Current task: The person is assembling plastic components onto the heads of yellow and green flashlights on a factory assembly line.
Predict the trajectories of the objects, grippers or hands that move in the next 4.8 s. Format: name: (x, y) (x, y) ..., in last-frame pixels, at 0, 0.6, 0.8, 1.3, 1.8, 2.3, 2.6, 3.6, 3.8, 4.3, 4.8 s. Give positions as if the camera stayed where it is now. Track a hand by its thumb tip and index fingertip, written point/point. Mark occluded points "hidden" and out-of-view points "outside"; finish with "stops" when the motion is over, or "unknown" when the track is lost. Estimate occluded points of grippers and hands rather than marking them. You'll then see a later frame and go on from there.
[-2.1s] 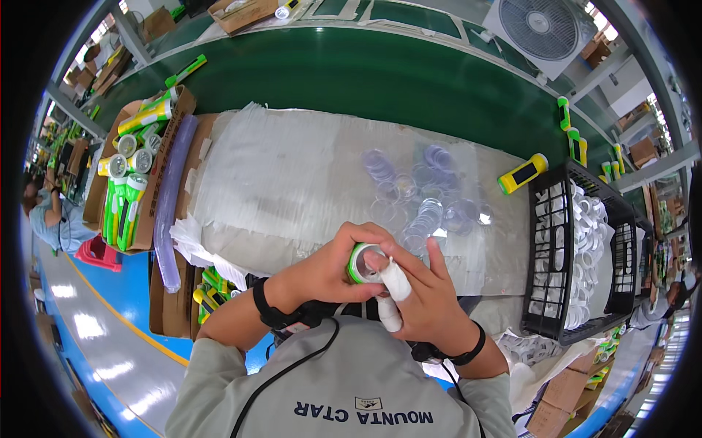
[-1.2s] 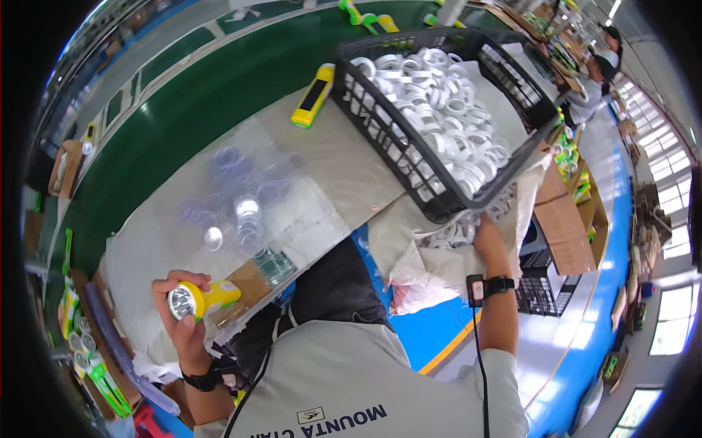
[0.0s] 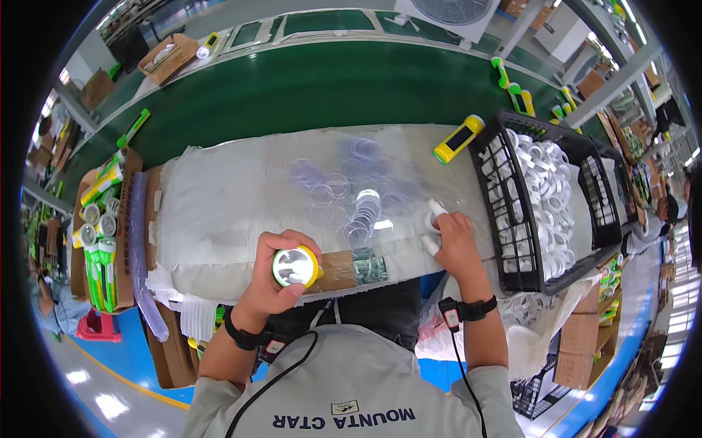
yellow and green flashlight: (297, 267) (303, 267) (307, 270) (327, 257) (327, 259) (332, 264) (333, 271) (338, 263) (340, 264) (332, 266) (329, 254)
white plastic bezel ring: (434, 222) (392, 226) (310, 269) (327, 256) (335, 254) (334, 259) (344, 265) (351, 256) (360, 257) (352, 256) (341, 250)
left hand: (304, 287)/(292, 244) (318, 300)/(295, 221) (323, 297)/(288, 213) (320, 287)/(335, 264) (326, 289)/(337, 263) (331, 286)/(339, 261) (333, 291)/(338, 268) (339, 287)/(347, 262) (340, 291)/(350, 265) (337, 293)/(345, 267) (334, 290)/(338, 267)
right hand: (431, 238)/(436, 212) (398, 247)/(402, 170) (344, 282)/(298, 226) (332, 283)/(329, 244) (330, 280)/(334, 239) (326, 279)/(334, 237) (337, 286)/(334, 239) (343, 284)/(343, 235) (351, 292)/(355, 237) (360, 296)/(345, 239) (339, 276)/(340, 243)

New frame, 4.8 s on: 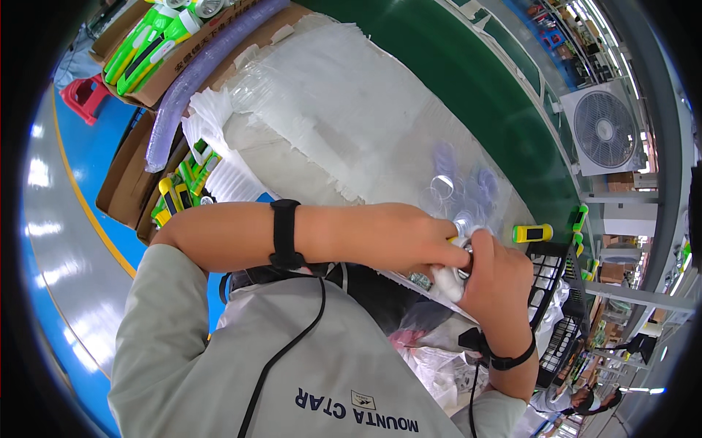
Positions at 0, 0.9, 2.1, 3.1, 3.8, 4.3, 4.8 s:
yellow and green flashlight: (451, 252) (447, 269) (389, 31) hidden hidden hidden hidden
white plastic bezel ring: (462, 257) (480, 273) (400, 24) hidden hidden hidden hidden
yellow and green flashlight: outside outside outside outside (459, 201) (401, 194) (399, 221)
silver flashlight reflector: hidden hidden hidden hidden hidden (354, 166) (410, 210)
left hand: (425, 281)/(449, 268) (417, 281)/(443, 254) (390, 49)/(379, 30) outside (422, 199)/(478, 186) (345, 186)/(378, 144) (391, 236)/(427, 217)
right hand: (436, 272)/(470, 253) (466, 283)/(474, 255) (453, 275)/(462, 265) (444, 297)/(446, 290) (425, 231)/(461, 202) (375, 211)/(401, 184) (363, 228)/(387, 202)

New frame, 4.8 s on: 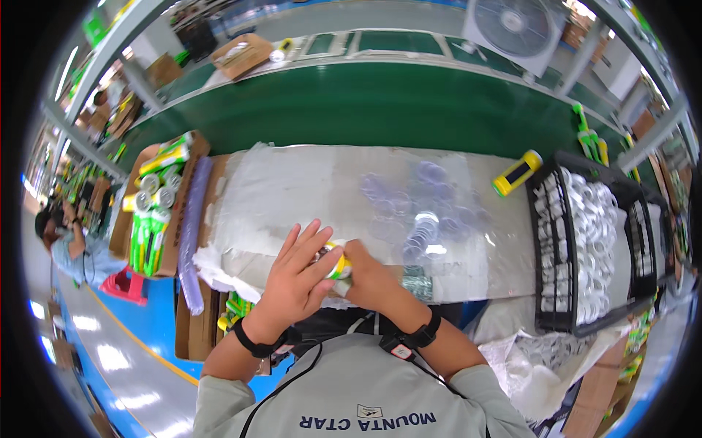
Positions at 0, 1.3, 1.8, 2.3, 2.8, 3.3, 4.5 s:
yellow and green flashlight: (338, 264) (343, 260) (355, 270) (337, 260) (355, 258) (349, 258) (339, 254)
silver flashlight reflector: (327, 255) (352, 262) (364, 271) (327, 259) (324, 238) (319, 238) (352, 257)
left hand: (327, 280)/(343, 251) (365, 287)/(359, 234) (379, 298)/(374, 248) (337, 277)/(325, 232) (329, 257)/(328, 215) (324, 258)/(324, 216) (365, 288)/(340, 218)
right hand: (343, 281)/(344, 252) (367, 256)/(369, 197) (368, 264)/(370, 206) (343, 276)/(357, 234) (554, 354)/(559, 345) (548, 363)/(556, 354) (428, 268)/(447, 196)

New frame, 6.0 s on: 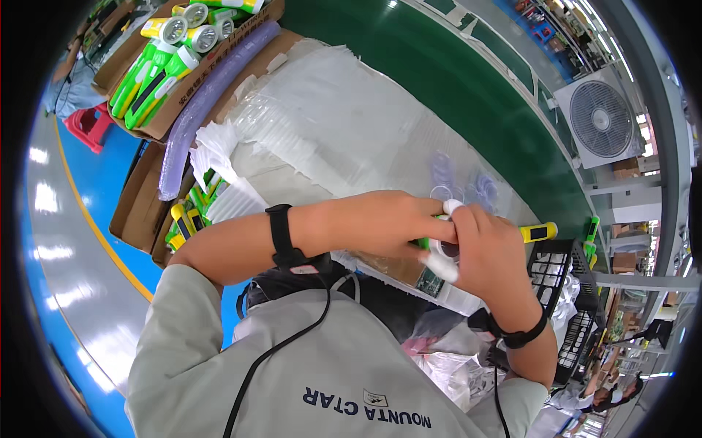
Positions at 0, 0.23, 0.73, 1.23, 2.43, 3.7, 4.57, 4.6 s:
yellow and green flashlight: (431, 235) (440, 234) (436, 242) (437, 248) (418, 308) (427, 289) (407, 201) (406, 201)
white plastic bezel ring: (444, 239) (456, 233) (450, 243) (456, 249) (492, 304) (489, 303) (446, 211) (445, 209)
left hand: (422, 257)/(449, 242) (424, 257)/(452, 244) (422, 261)/(454, 249) (429, 267)/(456, 256) (419, 340)/(435, 322) (412, 321)/(435, 298) (396, 223)/(414, 200) (396, 220)/(413, 196)
right hand: (429, 252)/(454, 217) (434, 253)/(463, 228) (433, 254)/(458, 216) (436, 263)/(460, 226) (493, 315)/(481, 277) (474, 300)/(474, 287) (427, 232)/(439, 204) (426, 227)/(437, 198)

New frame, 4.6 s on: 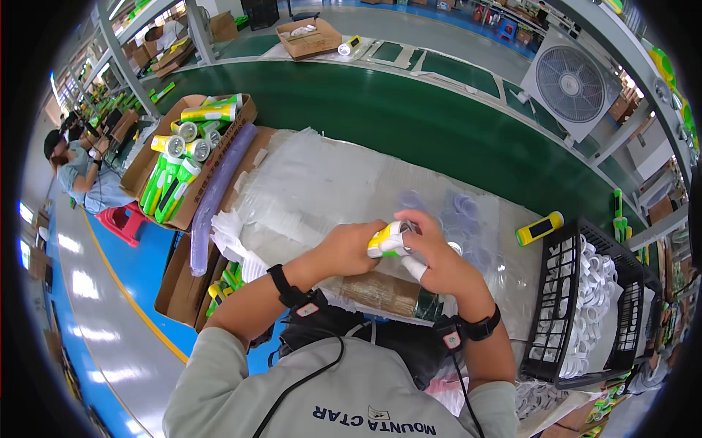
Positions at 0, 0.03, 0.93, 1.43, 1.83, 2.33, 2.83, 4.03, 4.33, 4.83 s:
yellow and green flashlight: (383, 241) (383, 241) (366, 243) (353, 245) (356, 260) (359, 268) (367, 273) (373, 282) (364, 267) (365, 261)
silver flashlight reflector: hidden hidden (371, 242) (350, 244) (356, 260) (360, 268) (369, 271) (376, 280) (365, 268) (365, 261)
white plastic bezel ring: (401, 238) (402, 237) (402, 261) (466, 285) (486, 286) stops
left hand: (379, 262)/(389, 239) (378, 260)/(388, 235) (374, 270)/(375, 219) (355, 264)/(360, 226) (351, 279)/(361, 240) (362, 295)/(371, 248) (375, 300)/(382, 253) (382, 303)/(389, 258) (372, 300)/(382, 252) (368, 287)/(371, 232)
right hand: (396, 261)/(394, 234) (395, 257)/(394, 229) (379, 271)/(386, 246) (454, 285)/(474, 256) (473, 282)/(495, 260) (359, 261)/(362, 223) (369, 261)/(372, 227) (378, 272)/(388, 220) (371, 267)/(384, 220) (478, 298)/(499, 271)

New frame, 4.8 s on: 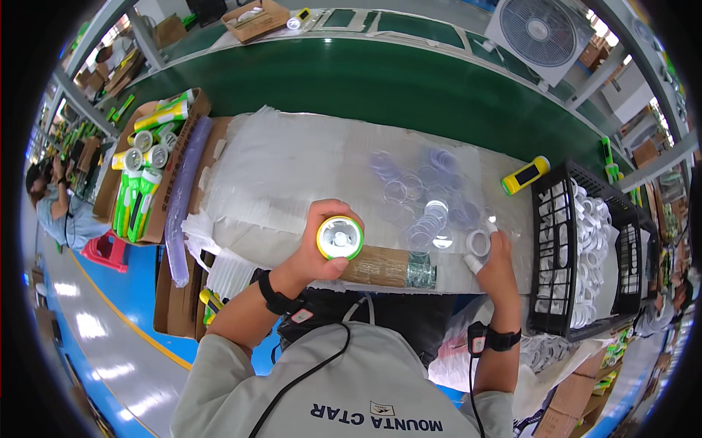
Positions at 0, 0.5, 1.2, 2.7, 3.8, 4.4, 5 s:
yellow and green flashlight: (340, 238) (347, 241) (349, 239) (351, 224) (359, 234) (403, 291) (400, 264)
silver flashlight reflector: (340, 238) (349, 241) (365, 237) hidden hidden hidden hidden
white plastic bezel ring: (478, 243) (418, 238) (352, 236) (366, 216) (381, 223) (410, 290) (412, 253)
left hand: (349, 266)/(342, 205) (370, 261)/(337, 190) (363, 268)/(358, 224) (357, 252)/(373, 226) (367, 254)/(372, 217) (398, 303)/(412, 265) (392, 285)/(397, 254)
right hand: (472, 256)/(489, 224) (424, 257)/(437, 185) (368, 263)/(333, 200) (361, 238)/(357, 199) (369, 232)/(372, 196) (389, 296)/(374, 240) (401, 271)/(391, 238)

